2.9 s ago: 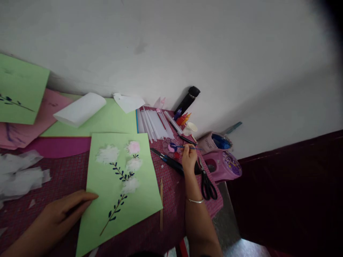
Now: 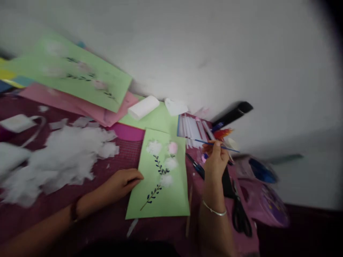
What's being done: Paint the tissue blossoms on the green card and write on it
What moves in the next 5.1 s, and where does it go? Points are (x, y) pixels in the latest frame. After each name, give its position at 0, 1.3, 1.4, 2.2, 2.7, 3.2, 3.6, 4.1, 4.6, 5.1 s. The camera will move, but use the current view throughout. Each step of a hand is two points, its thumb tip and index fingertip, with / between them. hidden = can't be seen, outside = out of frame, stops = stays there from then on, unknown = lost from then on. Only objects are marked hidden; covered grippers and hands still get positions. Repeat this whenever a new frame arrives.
thin blue paintbrush: (215, 146) (202, 153) (191, 148) (176, 145) (172, 146) (168, 150) (218, 149) (228, 168) (223, 160) (183, 145)
right hand: (218, 142)/(210, 143) (211, 151)/(206, 154) (198, 146)/(194, 149) (178, 142)/(178, 146) (173, 146)/(170, 147) (171, 149)/(168, 151) (227, 149)/(221, 150) (231, 166)/(226, 167) (222, 156)/(218, 157) (185, 143)/(181, 144)

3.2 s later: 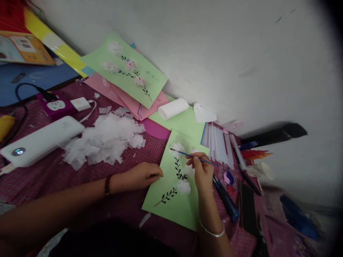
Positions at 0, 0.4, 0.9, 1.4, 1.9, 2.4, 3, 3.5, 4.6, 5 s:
thin blue paintbrush: (192, 156) (252, 171) (257, 196) (254, 185) (208, 154) (209, 155) (203, 156) (206, 156) (260, 196) (251, 192)
right hand: (195, 156)/(191, 157) (265, 175)/(255, 173) (261, 195)/(254, 194) (254, 181)/(248, 180) (211, 153)/(205, 154) (212, 154)/(207, 155) (208, 154)/(202, 157) (209, 154)/(203, 157) (271, 197)/(262, 197) (260, 191)/(254, 192)

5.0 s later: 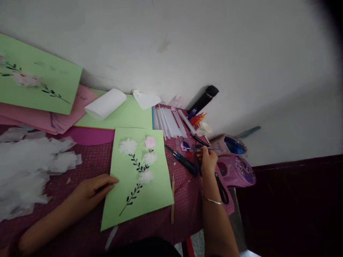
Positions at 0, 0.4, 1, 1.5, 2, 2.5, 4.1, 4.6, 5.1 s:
thin blue paintbrush: (200, 150) (167, 145) (143, 142) (150, 140) (148, 143) (144, 144) hidden (154, 138) (154, 139)
yellow hot glue gun: hidden hidden hidden hidden hidden hidden hidden outside (60, 211)
right hand: (204, 146)/(202, 149) (169, 142)/(168, 147) (142, 140)/(142, 145) (150, 136)/(149, 141) (147, 140)/(146, 145) (143, 142)/(142, 147) unknown

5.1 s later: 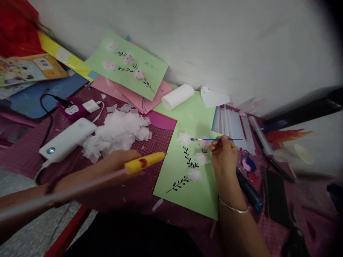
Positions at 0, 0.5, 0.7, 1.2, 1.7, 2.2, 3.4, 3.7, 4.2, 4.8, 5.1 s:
thin blue paintbrush: (216, 139) (216, 140) (217, 139) (216, 140) (218, 140) (228, 137) (242, 160) (244, 162) (240, 153) (257, 142) (248, 141)
yellow hot glue gun: (143, 163) (169, 153) (166, 154) (163, 153) (163, 151) (166, 137) (192, 113) (197, 117) (197, 116) (167, 133) (164, 142)
left hand: (135, 167)/(136, 169) (157, 150)/(158, 154) (155, 151)/(155, 154) (152, 148)/(151, 152) (151, 149)/(151, 152) (154, 138)/(157, 136) (178, 127)/(184, 105) (177, 130)/(188, 106) (177, 131)/(188, 110) (167, 141)/(169, 141) (161, 150)/(160, 149)
right hand: (223, 135)/(219, 139) (221, 136)/(218, 139) (223, 135)/(219, 139) (221, 136)/(218, 140) (224, 136)/(220, 140) (237, 143)/(231, 138) (228, 178)/(225, 186) (229, 180)/(224, 192) (225, 173)/(221, 181) (230, 150)/(244, 146) (228, 145)/(237, 143)

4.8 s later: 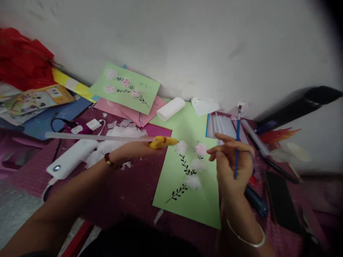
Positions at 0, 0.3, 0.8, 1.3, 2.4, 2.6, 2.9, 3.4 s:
thin blue paintbrush: (237, 143) (231, 143) (224, 148) (204, 150) (190, 156) (189, 156) (199, 150) (200, 149)
yellow hot glue gun: (162, 142) (161, 151) (161, 148) (160, 147) (158, 143) stops
left hand: (162, 150)/(165, 149) (158, 159)/(158, 159) (161, 156)/(159, 156) (161, 155)/(156, 156) (159, 152)/(153, 154) (159, 152)/(153, 155) (161, 154)/(154, 157) (161, 154)/(156, 156)
right hand: (217, 152)/(227, 148) (216, 149)/(222, 146) (218, 148)/(215, 143) (205, 148)/(197, 152) (188, 157)/(183, 155) (188, 158)/(182, 155) (198, 150)/(193, 151) (199, 148)/(194, 150)

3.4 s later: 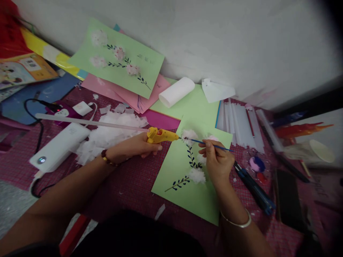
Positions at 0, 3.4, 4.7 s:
thin blue paintbrush: (209, 144) hidden (279, 156)
left hand: (163, 148)/(157, 150) (170, 162)/(172, 165) (169, 163)/(175, 161)

